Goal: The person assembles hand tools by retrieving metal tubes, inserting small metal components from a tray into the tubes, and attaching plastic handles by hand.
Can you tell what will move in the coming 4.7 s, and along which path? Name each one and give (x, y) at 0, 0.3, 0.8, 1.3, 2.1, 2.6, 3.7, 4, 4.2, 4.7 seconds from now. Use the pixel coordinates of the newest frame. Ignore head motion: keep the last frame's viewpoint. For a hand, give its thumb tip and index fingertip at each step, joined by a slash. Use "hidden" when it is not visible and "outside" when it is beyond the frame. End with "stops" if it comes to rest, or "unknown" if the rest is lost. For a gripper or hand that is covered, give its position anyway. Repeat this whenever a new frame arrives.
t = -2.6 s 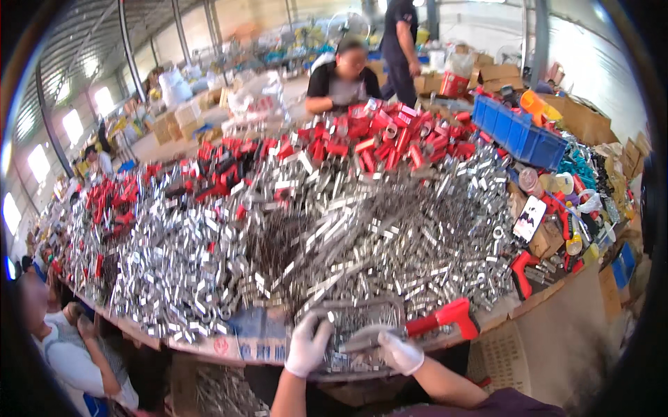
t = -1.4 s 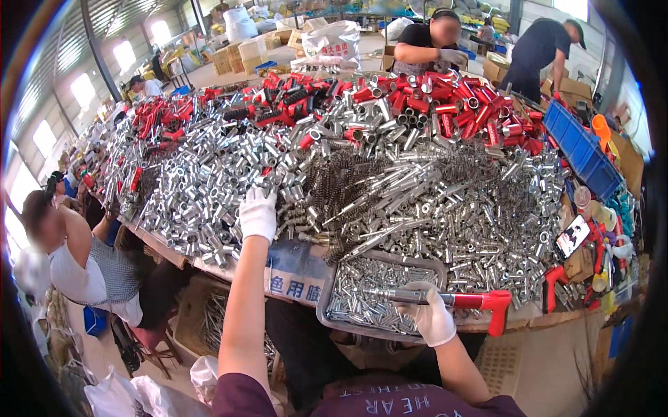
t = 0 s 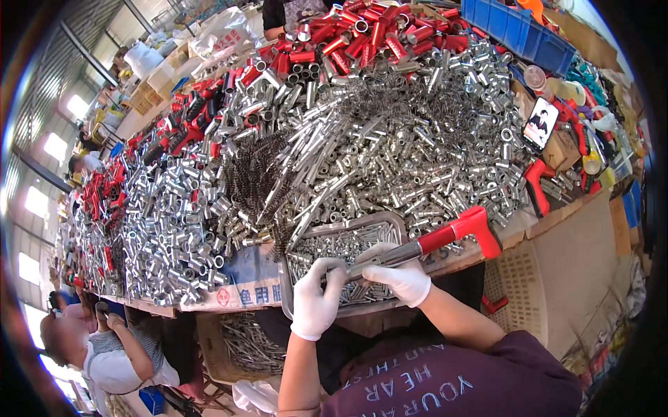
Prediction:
red-handled metal tool: (426, 245) (428, 243) (415, 245) (416, 241) (414, 239) (423, 237) (426, 301) (406, 318) hidden hidden
short steel sleeve cap: (332, 277) (334, 274) (324, 277) (331, 268) (331, 272) (358, 311) hidden hidden hidden hidden
left hand: (339, 269)/(340, 265) (343, 270)/(346, 268) (339, 277)/(339, 268) (331, 266)/(337, 255) (336, 280)/(318, 242) (377, 317)/(377, 317) (380, 291)/(375, 282) stops
right hand: (365, 269)/(360, 260) (368, 267)/(362, 258) (356, 267)/(352, 259) (357, 262)/(350, 257) (357, 262)/(352, 258) (364, 304)/(369, 297) (423, 311)/(424, 301) (398, 321)/(403, 311) (391, 317)/(395, 304) (387, 317)/(390, 306)

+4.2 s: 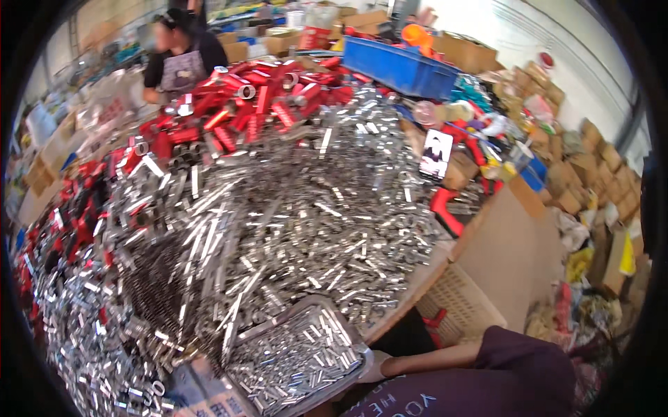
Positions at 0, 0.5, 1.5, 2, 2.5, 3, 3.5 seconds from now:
left hand: (321, 358)/(312, 350) (320, 358)/(311, 349) (315, 360)/(304, 348) (332, 377)/(318, 357) (359, 366)/(348, 355) (357, 368)/(347, 358) (352, 411)/(345, 407)
right hand: (348, 376)/(345, 363) (346, 379)/(342, 368) (297, 399)/(290, 389) (314, 362)/(309, 350) (311, 370)/(303, 368) (318, 382)/(311, 386) (332, 355)/(325, 361)

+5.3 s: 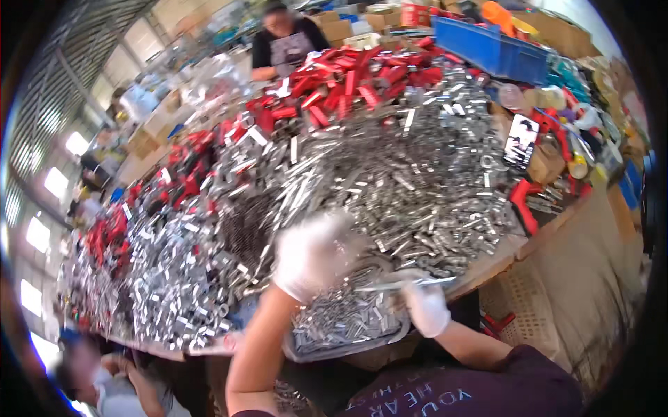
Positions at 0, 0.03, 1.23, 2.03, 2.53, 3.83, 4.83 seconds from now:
thin steel piston rod: (409, 284) (397, 290) (387, 293) (374, 318) (359, 329) hidden (335, 348)
narrow steel barrel tube: hidden hidden (325, 321) (357, 347) (353, 348) (306, 353) (301, 347)
left hand: (343, 242)/(343, 226) (319, 215)/(318, 201) (323, 322)/(319, 310) (377, 350)/(374, 341) (374, 341)/(372, 331) (274, 341)/(296, 337) (282, 328)/(299, 324)
right hand: (397, 287)/(383, 281) (389, 291)/(379, 283) (387, 288)/(378, 288) (364, 322)/(346, 320) (350, 344)/(328, 326) (335, 358)/(335, 372) (337, 355)/(328, 343)

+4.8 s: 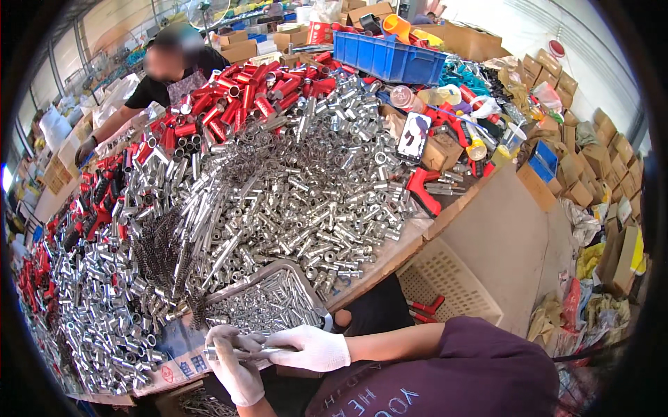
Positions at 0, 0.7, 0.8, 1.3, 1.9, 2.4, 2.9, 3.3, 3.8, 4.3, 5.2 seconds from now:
narrow steel barrel tube: (236, 354) (245, 352) (246, 344) (250, 344) (241, 323) (231, 325) stops
left hand: (211, 335)/(228, 331) (212, 331)/(229, 333) (220, 322)/(236, 323) (216, 318)/(234, 315) (243, 332)/(237, 331) (231, 333)/(232, 335) stops
right hand: (274, 358)/(262, 349) (282, 356)/(265, 349) (281, 350)/(270, 345) (285, 348)/(268, 348) (279, 249)/(273, 226) (277, 250)/(274, 229) (253, 230)/(253, 210) (246, 204)/(260, 186) (239, 200)/(244, 200) (246, 199)/(251, 176) (233, 159)/(245, 142)

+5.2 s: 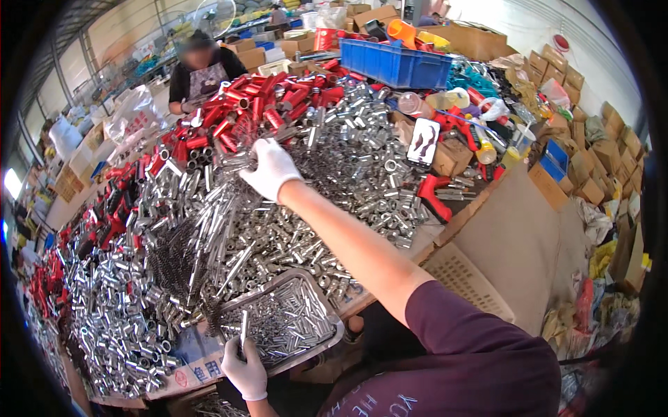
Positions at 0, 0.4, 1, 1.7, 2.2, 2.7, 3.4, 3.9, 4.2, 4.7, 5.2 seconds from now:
narrow steel barrel tube: (244, 330) (247, 329) (253, 326) (262, 349) (279, 352) (198, 313) (165, 303) (146, 297) (135, 292) (290, 332) (312, 330)
thin coil spring: (246, 152) (262, 146) (267, 214) (282, 313) hidden hidden hidden hidden hidden hidden hidden
wide slotted steel tube: hidden hidden hidden hidden hidden hidden hidden hidden (118, 302) (275, 338) (297, 342)
left hand: (245, 341)/(242, 340) (251, 340)/(245, 339) (256, 338)/(249, 336) (263, 355)/(255, 348) (294, 361)/(272, 331) (204, 320)/(195, 322) (97, 305)/(92, 305) (90, 295)/(86, 302) (138, 311)/(137, 313) (288, 351)/(275, 354) (288, 361)/(282, 356)
right hand: (245, 170)/(256, 154) (257, 153)/(269, 140) (234, 177)/(237, 172) (296, 322)/(281, 306) (290, 348)/(287, 342) (293, 337)/(289, 319) (299, 324)/(297, 322) (300, 320)/(299, 318) (290, 324)/(286, 319) (297, 322)/(293, 306) (330, 290)/(329, 287)

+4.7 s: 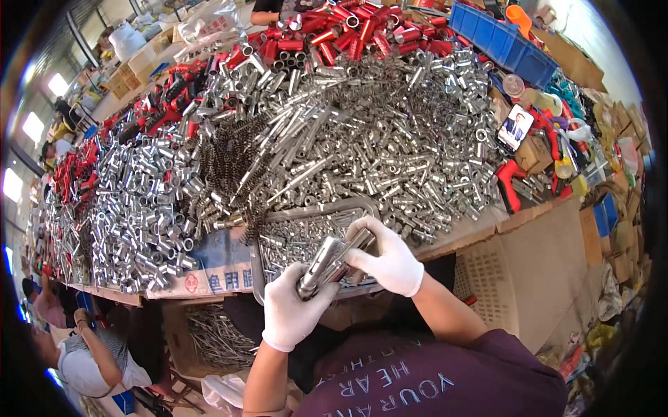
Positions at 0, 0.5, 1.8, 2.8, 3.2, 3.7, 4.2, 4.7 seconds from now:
narrow steel barrel tube: (339, 264) (361, 269) (322, 252) hidden hidden hidden hidden hidden
wide slotted steel tube: (320, 266) (341, 276) (312, 253) (326, 275) (345, 270) (331, 262) (321, 257) (329, 253)
small steel pin: hidden hidden hidden hidden (326, 233) (340, 264) (331, 261) hidden
left hand: (330, 284)/(314, 283) (325, 295)/(319, 288) (317, 266)/(307, 254) (332, 285)/(323, 270) (349, 283)/(348, 270) (336, 278)/(329, 261) (327, 272)/(315, 250) (331, 268)/(321, 262)
right hand: (351, 255)/(351, 236) (394, 233)/(392, 230) (356, 247)/(361, 240) (322, 229)/(319, 226) (334, 230)/(328, 226) (348, 265)/(353, 259) (336, 262)/(348, 263) (329, 262)/(316, 253)

